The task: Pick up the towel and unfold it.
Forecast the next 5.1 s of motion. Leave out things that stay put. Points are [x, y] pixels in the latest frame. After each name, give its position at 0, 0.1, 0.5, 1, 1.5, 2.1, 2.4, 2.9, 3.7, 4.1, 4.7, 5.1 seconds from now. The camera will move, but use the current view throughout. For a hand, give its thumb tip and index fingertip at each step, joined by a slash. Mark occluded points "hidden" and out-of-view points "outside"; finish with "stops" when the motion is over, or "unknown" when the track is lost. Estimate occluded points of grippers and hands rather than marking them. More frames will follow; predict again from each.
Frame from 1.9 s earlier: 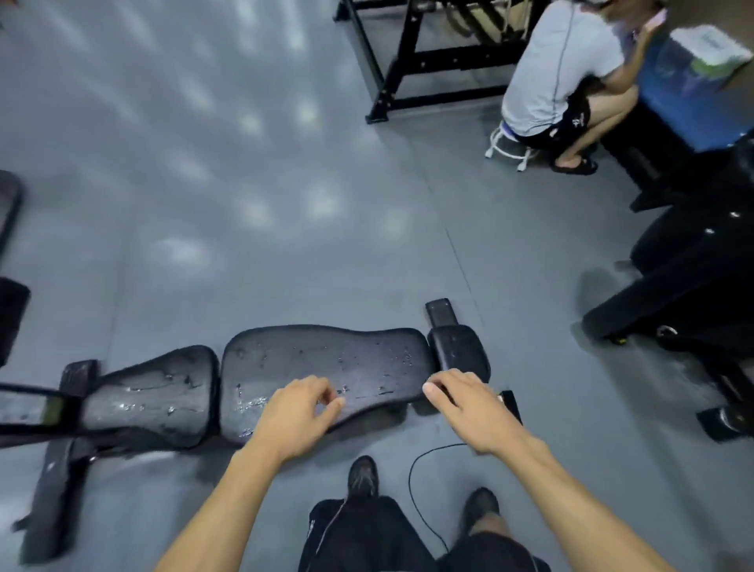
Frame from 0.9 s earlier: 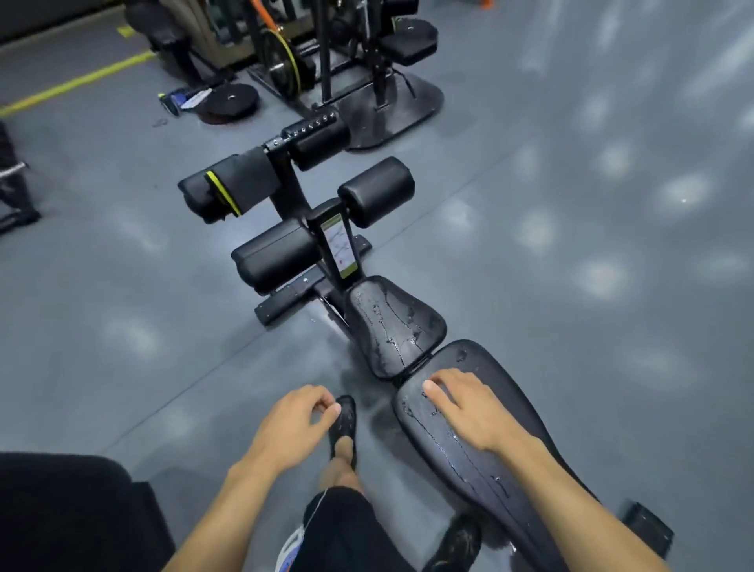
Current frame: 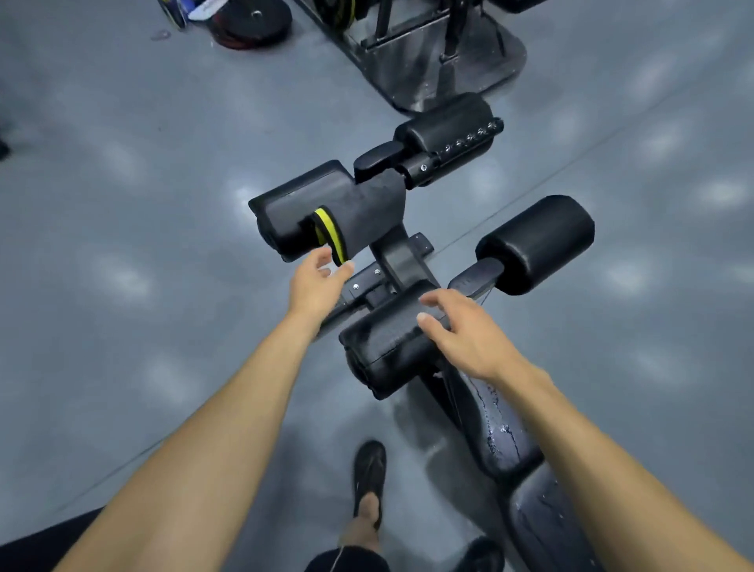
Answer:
dark grey towel with yellow trim: [359, 215] [359, 215] [360, 220] [416, 260] [651, 558] [484, 503] [440, 479] [423, 455] [424, 519] [427, 530] [442, 536] [450, 553]
left hand: [351, 263]/[334, 251] [358, 253]/[340, 249] [360, 237]/[346, 245] [458, 288]/[458, 302] [637, 480]/[644, 524] [462, 465]/[458, 464] [437, 465]/[435, 439] [423, 443]/[427, 422] [431, 511]/[447, 493] [441, 522]/[452, 513] [450, 532]/[453, 522] [450, 535]/[450, 531]
right hand: [422, 314]/[422, 299] [421, 315]/[421, 300] [444, 327]/[440, 313] [512, 347]/[516, 317] [694, 515]/[685, 504] [484, 485]/[477, 477] [443, 469]/[441, 463] [425, 448]/[426, 448] [445, 516]/[443, 510] [443, 533]/[449, 522] [455, 536]/[464, 536] [457, 546]/[463, 543]

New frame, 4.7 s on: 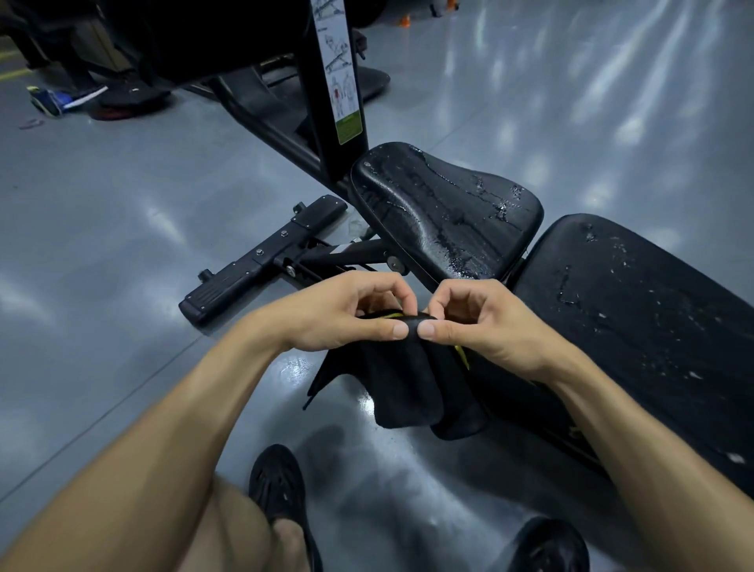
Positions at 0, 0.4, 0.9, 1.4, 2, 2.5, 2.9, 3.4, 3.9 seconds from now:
dark grey towel with yellow trim: [406, 372] [431, 400] [435, 399] [407, 401] [373, 385] [380, 351] [423, 335] [438, 324] [433, 323]
left hand: [409, 329]/[410, 317] [413, 344]/[410, 336] [416, 347]/[412, 356] [403, 346]/[413, 345] [397, 289]/[402, 317] [371, 264]/[396, 285] [353, 242]/[362, 280] [375, 225]/[375, 235] [374, 211]/[383, 157]
right hand: [420, 333]/[439, 330] [427, 335]/[442, 338] [449, 336]/[467, 341] [449, 341]/[458, 336] [457, 350]/[463, 384] [457, 314]/[444, 334] [489, 258]/[489, 263] [556, 235]/[545, 220] [612, 224]/[612, 231]

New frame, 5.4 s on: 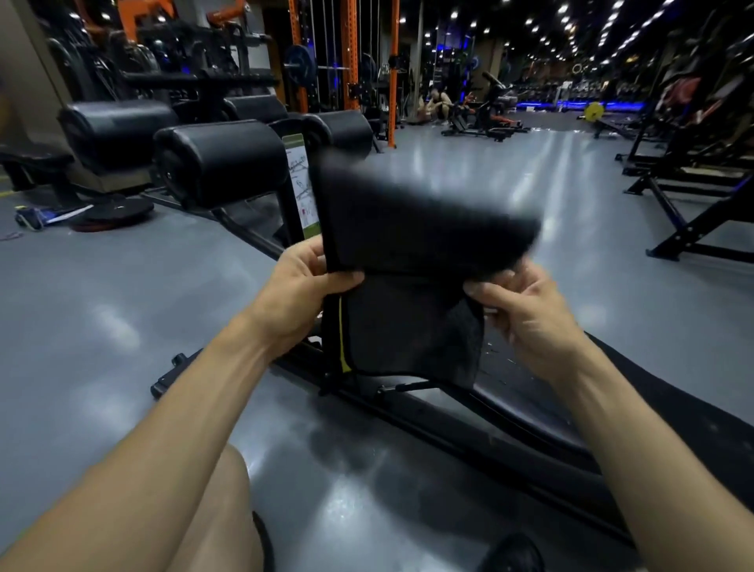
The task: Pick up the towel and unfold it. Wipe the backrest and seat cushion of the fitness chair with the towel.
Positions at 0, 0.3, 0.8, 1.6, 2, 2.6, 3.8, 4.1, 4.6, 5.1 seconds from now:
dark grey towel with yellow trim: [412, 271] [411, 300] [370, 307] [379, 257] [392, 267] [451, 312] [382, 307] [358, 284] [339, 263] [331, 259]
left hand: [369, 277]/[368, 252] [363, 274]/[367, 256] [345, 279]/[348, 273] [364, 238]/[372, 230] [372, 244]/[380, 237] [353, 264]/[358, 260] [311, 257]/[315, 257] [312, 254]/[317, 255] [292, 248]/[296, 248] [293, 249]/[297, 250]
right hand: [466, 284]/[467, 258] [471, 276]/[453, 265] [403, 295]/[382, 293] [407, 240]/[392, 247] [422, 240]/[403, 245] [498, 294]/[472, 292] [350, 327]/[385, 294] [333, 304]/[363, 272] [310, 277]/[338, 253] [306, 275]/[330, 252]

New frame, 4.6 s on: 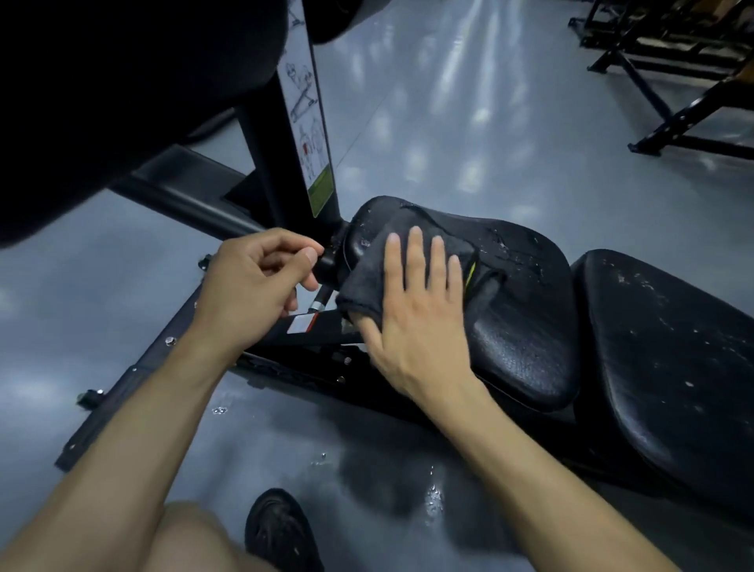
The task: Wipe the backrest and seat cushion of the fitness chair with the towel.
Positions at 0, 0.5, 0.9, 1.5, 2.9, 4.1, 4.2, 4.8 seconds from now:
dark grey towel with yellow trim: [415, 269] [394, 259] [377, 239] [382, 225] [371, 217] [372, 186] [357, 221] [354, 279]
left hand: [309, 251]/[321, 252] [308, 249]/[319, 251] [296, 244]/[308, 245] [298, 243]/[313, 243] [277, 241]/[292, 238] [245, 236]/[262, 233] [242, 236]/[260, 233] [278, 239]/[293, 236]
right hand: [361, 309]/[403, 243] [347, 302]/[381, 239] [325, 270]/[355, 220] [347, 214]/[353, 193] [344, 159]/[370, 203] [364, 123]/[374, 173] [332, 167]/[359, 207] [329, 202]/[363, 259]

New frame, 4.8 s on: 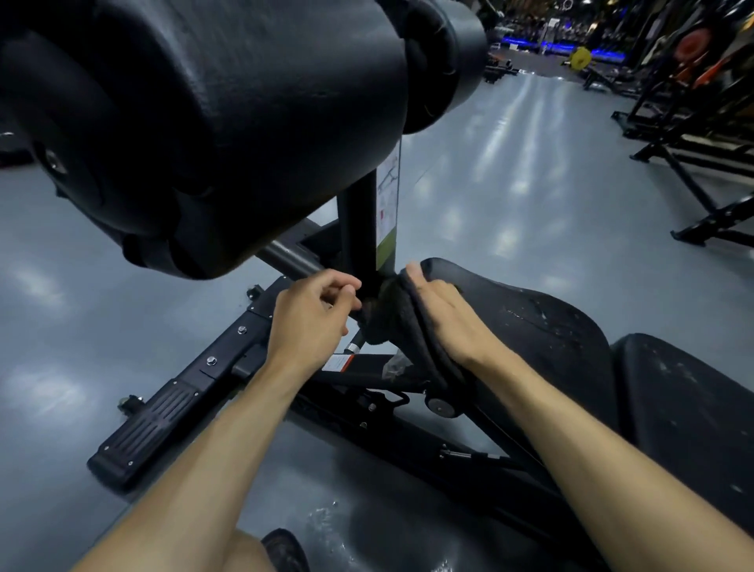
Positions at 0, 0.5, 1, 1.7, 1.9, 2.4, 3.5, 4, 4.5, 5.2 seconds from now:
dark grey towel with yellow trim: [412, 330] [668, 339] [509, 363] [448, 275] [455, 281] [508, 316] [548, 339] [561, 351] [575, 386] [567, 342]
left hand: [349, 286]/[362, 285] [395, 311]/[413, 312] [396, 299]/[412, 298] [397, 284]/[417, 280] [393, 277]/[413, 276] [410, 285]/[432, 288] [452, 297]/[471, 295] [460, 301]/[479, 298] [475, 306]/[488, 306] [433, 294]/[454, 284]
right hand: [401, 262]/[422, 313] outside/[651, 268] [474, 374]/[509, 321] [431, 261]/[452, 258] [415, 307]/[436, 252] [488, 349]/[479, 292] [536, 363]/[525, 306] [551, 379]/[545, 320] [569, 422]/[550, 351] [556, 326]/[561, 298]

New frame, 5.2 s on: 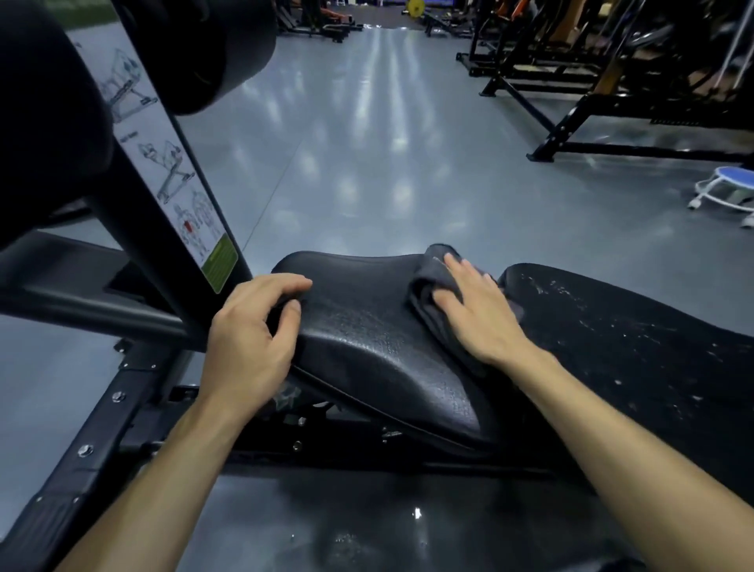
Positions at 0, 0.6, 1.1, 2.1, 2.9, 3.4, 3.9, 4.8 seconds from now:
dark grey towel with yellow trim: [450, 301] [375, 340] [427, 380] [752, 508] [630, 422] [585, 386] [586, 361] [538, 300]
left hand: [290, 302]/[309, 284] [203, 263]/[231, 244] [263, 294]/[295, 283] [554, 375]/[575, 375] [480, 320]/[502, 323] [481, 317]/[502, 318] [482, 311]/[502, 312] [497, 294]/[509, 295]
right hand: [435, 290]/[435, 256] [375, 362]/[338, 304] [434, 390]/[395, 332] outside/[751, 477] [601, 412]/[596, 362] [562, 391]/[547, 334] [557, 362]/[555, 314] [514, 292]/[491, 273]

